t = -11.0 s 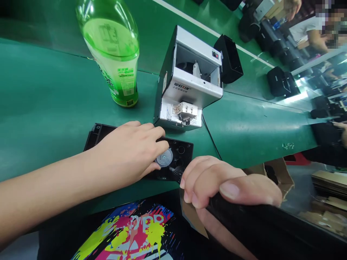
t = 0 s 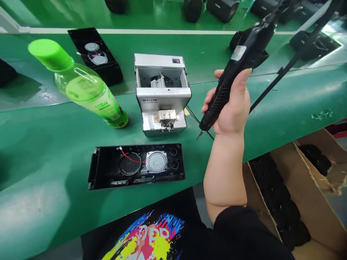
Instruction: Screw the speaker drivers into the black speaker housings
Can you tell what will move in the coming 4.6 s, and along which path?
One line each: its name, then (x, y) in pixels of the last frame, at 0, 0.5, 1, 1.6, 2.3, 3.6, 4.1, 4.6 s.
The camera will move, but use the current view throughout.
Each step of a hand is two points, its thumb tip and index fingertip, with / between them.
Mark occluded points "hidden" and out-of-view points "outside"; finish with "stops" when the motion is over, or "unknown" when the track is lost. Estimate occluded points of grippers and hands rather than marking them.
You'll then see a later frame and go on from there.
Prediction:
black electric screwdriver: (234, 76) (208, 87) (195, 83) (192, 84) stops
round speaker driver with red wire: hidden (37, 213) (24, 234) (48, 196) (130, 166) (129, 164) hidden hidden
right hand: (249, 64)/(215, 76) (204, 78)/(202, 81) (183, 105)/(213, 64) (138, 169)/(130, 164) (153, 167)/(149, 171) stops

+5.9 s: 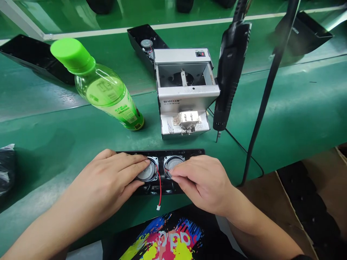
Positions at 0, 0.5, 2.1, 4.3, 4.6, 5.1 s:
round speaker driver with red wire: (147, 170) (148, 170) (165, 175) (167, 171) stops
black speaker housing: (159, 173) (160, 174) (178, 178) (176, 173) stops
left hand: (140, 175)/(150, 166) (141, 175)/(148, 167) (157, 187)/(166, 160) (163, 179)/(169, 169) stops

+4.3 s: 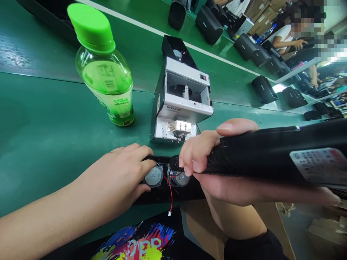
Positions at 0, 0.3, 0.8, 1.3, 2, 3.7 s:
left hand: (141, 184)/(151, 174) (140, 182)/(151, 173) (141, 182)/(151, 171) (141, 180)/(152, 170) (140, 177)/(152, 169) (177, 90)/(190, 88)

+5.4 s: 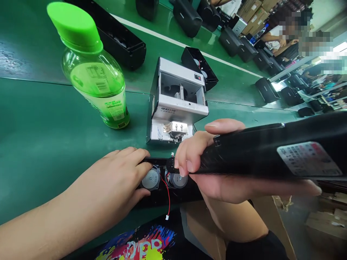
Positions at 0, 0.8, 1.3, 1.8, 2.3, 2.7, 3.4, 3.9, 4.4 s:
round speaker driver with red wire: (150, 178) (149, 184) (149, 184) (146, 183) (148, 184) (147, 186) (144, 187) (143, 191) (143, 192)
black speaker housing: (161, 181) (159, 186) (162, 187) (158, 185) (159, 188) (157, 188) (153, 189) (152, 193) (153, 192)
left hand: (139, 187)/(147, 178) (140, 186)/(149, 171) (141, 183)/(150, 171) (142, 186)/(149, 173) (142, 185)/(150, 170) (142, 187)/(147, 174) stops

